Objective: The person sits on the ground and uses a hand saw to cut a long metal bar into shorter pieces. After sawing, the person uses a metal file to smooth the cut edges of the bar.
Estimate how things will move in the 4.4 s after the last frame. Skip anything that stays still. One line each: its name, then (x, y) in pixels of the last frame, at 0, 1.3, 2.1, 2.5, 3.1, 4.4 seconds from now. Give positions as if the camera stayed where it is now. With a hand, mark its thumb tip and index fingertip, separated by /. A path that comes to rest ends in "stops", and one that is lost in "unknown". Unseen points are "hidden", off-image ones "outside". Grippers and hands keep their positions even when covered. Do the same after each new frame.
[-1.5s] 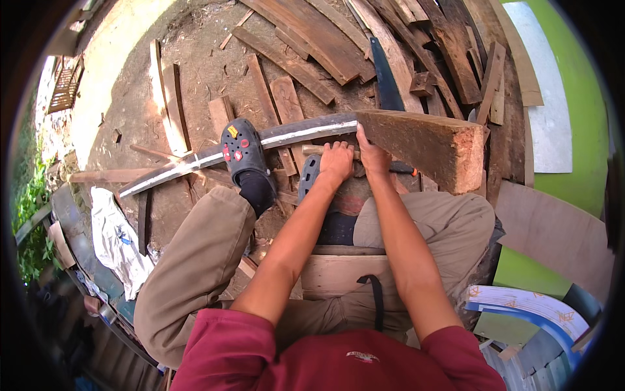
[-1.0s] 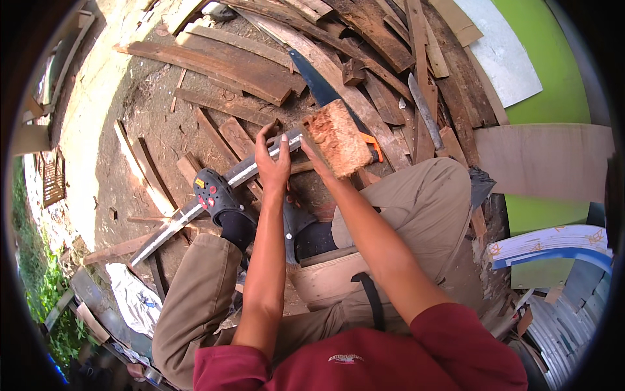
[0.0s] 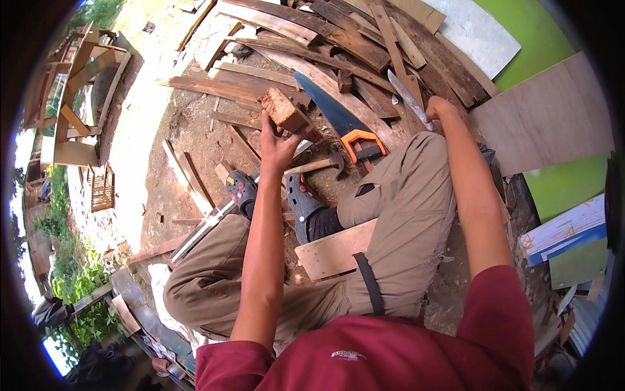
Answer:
thick wooden beam: (288, 114) (297, 107) (295, 106) (296, 105) (288, 105) (281, 104)
machete with wooden handle: (410, 100) (325, 177) (323, 165) (322, 167) (319, 163) (326, 182)
left hand: (311, 128)/(283, 105) (318, 120)/(285, 91) (313, 118)/(281, 91) (314, 117)/(285, 90) (308, 113)/(275, 89) (289, 104)/(262, 84)
right hand: (427, 123)/(433, 118) (340, 206)/(346, 185) (340, 197)/(335, 170) (338, 197)/(334, 171) (330, 188)/(330, 165) (338, 215)/(338, 193)

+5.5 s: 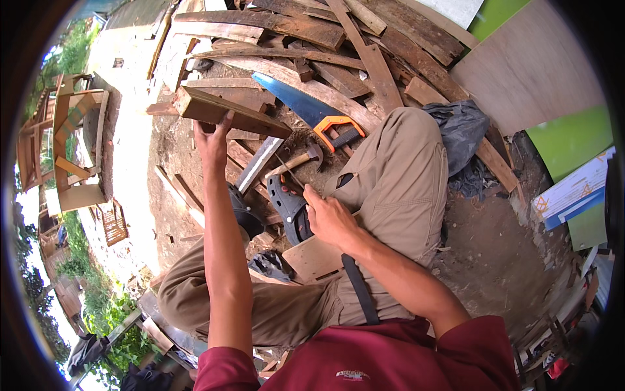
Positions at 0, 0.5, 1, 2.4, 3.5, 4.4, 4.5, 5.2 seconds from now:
thick wooden beam: (232, 113) (230, 112) (227, 110) (229, 110) (230, 108) (238, 107) (244, 102) (343, 102)
machete with wooden handle: (296, 179) (288, 172) (283, 159) (289, 162) (285, 155) (416, 176) (422, 173) (417, 76)
left hand: (228, 111)/(213, 103) (236, 112)/(215, 98) (247, 106)/(219, 91) (249, 105)/(217, 89) (248, 105)/(216, 90) (212, 108)/(207, 107) (217, 101)/(215, 102) (306, 174)/(298, 171)
right hand: (310, 209)/(311, 187) (306, 207)/(302, 183) (299, 187)/(295, 162) (307, 190)/(304, 167) (303, 180)/(299, 158) (428, 229)/(436, 200) (434, 231)/(443, 203) (405, 82)/(421, 63)

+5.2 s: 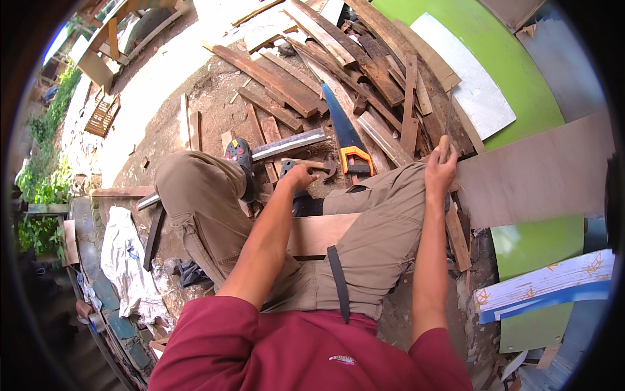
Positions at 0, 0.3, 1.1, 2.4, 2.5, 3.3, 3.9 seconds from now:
long grey bar with white stripe: (260, 152) (260, 152) (260, 152) (260, 152) (260, 152) (269, 130) (281, 105)
hand saw with orange handle: (346, 132) (346, 132) (346, 132) (346, 132) (346, 132) (353, 143) (374, 107)
machete with wooden handle: (443, 149) (438, 125) (430, 121) stops
left hand: (318, 177)/(310, 173) (314, 179)/(308, 174) (309, 166)/(302, 155) (302, 159)/(293, 147) (304, 156)/(293, 143) (310, 158)/(296, 141) (304, 135)/(293, 117)
right hand: (435, 147)/(450, 143) (435, 124)/(447, 120) (433, 76)/(443, 77) (389, 44)/(399, 35) (379, 66)/(384, 56) (353, 175)/(358, 173) (386, 124)/(382, 138)

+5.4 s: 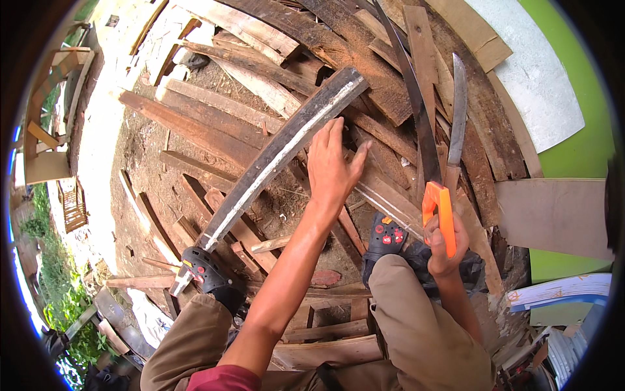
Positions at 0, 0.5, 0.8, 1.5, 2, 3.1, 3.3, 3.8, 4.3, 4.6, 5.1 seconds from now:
long grey bar with white stripe: (262, 168) (262, 168) (262, 168) (242, 184) (249, 182) (200, 234) (196, 235) (193, 244) (201, 233) stops
hand saw with orange handle: (427, 147) (449, 146) (435, 144) (420, 160) (401, 136) (357, 172) (337, 178) (250, 152) (258, 158) (263, 159) (269, 163)
small wooden block: hidden (359, 64) (337, 42) outside stops
left hand: (363, 141)/(345, 123) (325, 45)/(305, 38) (328, 84)/(271, 55) (300, 146)/(289, 125) (327, 140)/(301, 115) (249, 184)/(226, 162) (244, 184)/(218, 164) (249, 169)/(224, 160) (225, 152)/(237, 162) (226, 148)/(237, 163) (243, 152)/(234, 157)
right hand: (432, 233)/(433, 231) (443, 237)/(440, 228) (436, 241)/(435, 237) (432, 255)/(431, 250) (445, 214)/(446, 212) (395, 250)/(403, 239) (371, 252)/(378, 240) (301, 191)/(302, 177) (281, 202)/(303, 201) (294, 198)/(309, 204) (303, 204)/(318, 210)

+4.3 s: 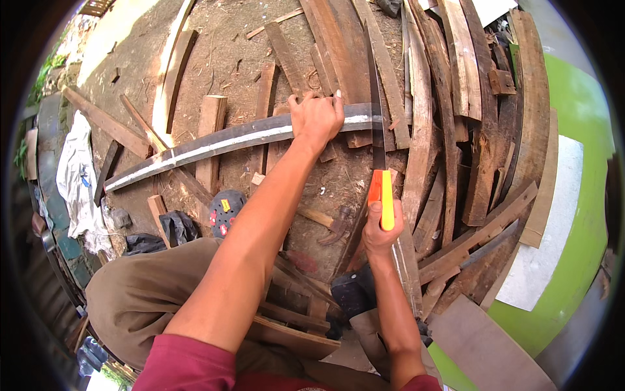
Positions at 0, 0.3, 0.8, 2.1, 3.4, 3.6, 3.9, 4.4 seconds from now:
hand saw with orange handle: (378, 142) (374, 143) (373, 151) (372, 134) (372, 145) (370, 133) (375, 128) (378, 110)
left hand: (340, 96)/(330, 109) (346, 95)/(330, 109) (357, 114)/(335, 103) (360, 118)/(335, 106) (343, 93)/(332, 105) (343, 96)/(332, 106) stops
right hand: (375, 200)/(378, 208) (378, 202)/(378, 213) (378, 211)/(377, 222) (375, 193)/(372, 200) (375, 187)/(369, 195) (368, 182)/(368, 187) (375, 182)/(373, 183) (375, 174)/(373, 176)

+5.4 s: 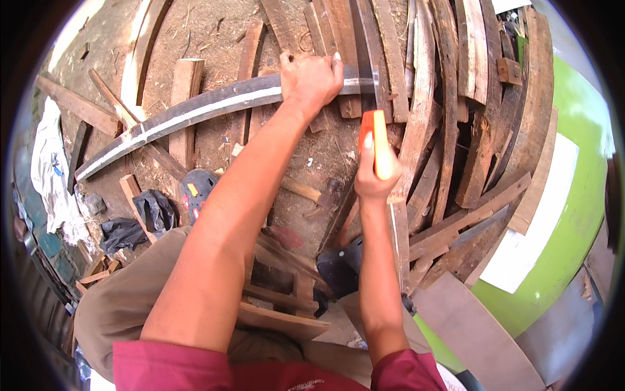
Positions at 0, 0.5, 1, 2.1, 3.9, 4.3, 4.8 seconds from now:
long grey bar with white stripe: (215, 103) (203, 108) (201, 105) (170, 120) stops
hand saw with orange handle: (370, 83) (364, 62) (369, 55) (296, 60) (323, 146) (320, 120) (320, 138)
left hand: (334, 63)/(323, 77) (336, 53)/(322, 62) (305, 89)/(275, 56) (280, 72)/(261, 62) (273, 65)/(259, 67) stops
right hand: (367, 150)/(364, 156) (373, 110)/(368, 115) (373, 107)/(369, 105) (292, 130)/(301, 131) (325, 195)/(324, 191) (323, 190)/(323, 194) (322, 201)/(321, 202)

